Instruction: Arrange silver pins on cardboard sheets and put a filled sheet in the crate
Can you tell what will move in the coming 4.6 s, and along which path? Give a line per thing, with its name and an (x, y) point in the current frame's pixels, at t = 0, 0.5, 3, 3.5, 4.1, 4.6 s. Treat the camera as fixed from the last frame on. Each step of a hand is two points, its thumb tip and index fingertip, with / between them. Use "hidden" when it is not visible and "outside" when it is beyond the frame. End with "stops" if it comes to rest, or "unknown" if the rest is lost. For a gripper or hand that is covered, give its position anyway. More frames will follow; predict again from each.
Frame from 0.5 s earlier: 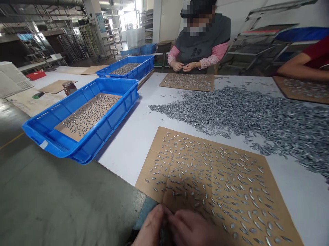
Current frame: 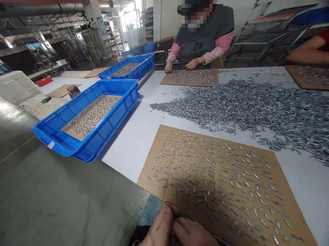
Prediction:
handful of silver pins: hidden (164, 227) (156, 206) (158, 193) (159, 178) (149, 162)

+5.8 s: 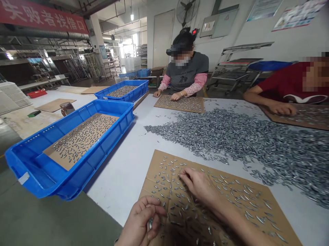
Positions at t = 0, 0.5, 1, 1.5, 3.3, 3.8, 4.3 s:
handful of silver pins: (150, 224) (148, 225) (144, 226) (141, 228) (152, 239) hidden hidden
left hand: (158, 205)/(157, 203) (155, 202)/(153, 207) (149, 203)/(149, 207) (148, 203)/(149, 208) (158, 212)/(159, 219) (176, 222)/(184, 227) unknown
right hand: (181, 175)/(181, 181) (171, 169)/(171, 174) (162, 171)/(164, 176) (163, 169)/(166, 176) (169, 181)/(169, 188) unknown

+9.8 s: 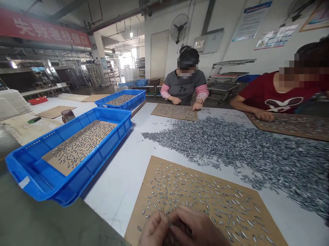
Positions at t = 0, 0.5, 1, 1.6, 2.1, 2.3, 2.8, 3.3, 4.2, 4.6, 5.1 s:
handful of silver pins: hidden (147, 206) (148, 204) (149, 201) (143, 176) (141, 169) (142, 173) (136, 170) (141, 174) (142, 175) (134, 171)
right hand: (171, 223)/(176, 234) (167, 164)/(167, 168) (167, 166)/(167, 171) (158, 184)/(158, 189) (161, 164)/(159, 167) (160, 162)/(159, 165) (148, 165)/(149, 168) (154, 167)/(155, 171) (149, 166)/(149, 169) (148, 171)/(149, 175) (157, 172)/(155, 178)

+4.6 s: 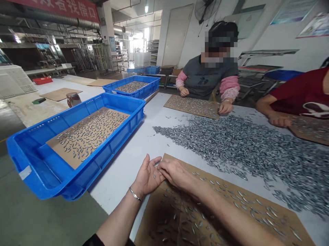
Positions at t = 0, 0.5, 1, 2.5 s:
handful of silver pins: (154, 174) (145, 167) (149, 167) hidden
left hand: (149, 154)/(161, 158) (141, 154)/(145, 155) (142, 153)/(150, 155) (147, 156)/(151, 159)
right hand: (161, 169)/(161, 174) (170, 171)/(167, 177) (166, 166)/(162, 167) (174, 155)/(175, 157)

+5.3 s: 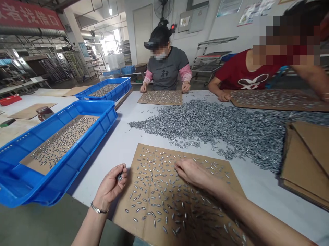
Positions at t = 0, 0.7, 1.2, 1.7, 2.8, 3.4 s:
handful of silver pins: (120, 177) (141, 190) (143, 183) hidden (146, 196) (145, 202)
left hand: (125, 168)/(124, 168) (145, 176)/(144, 179) (148, 170)/(147, 172) unknown
right hand: (179, 167)/(181, 172) (151, 177)/(149, 180) (154, 167)/(153, 166) (170, 168)/(173, 173) (165, 178)/(168, 185) (172, 166)/(172, 169)

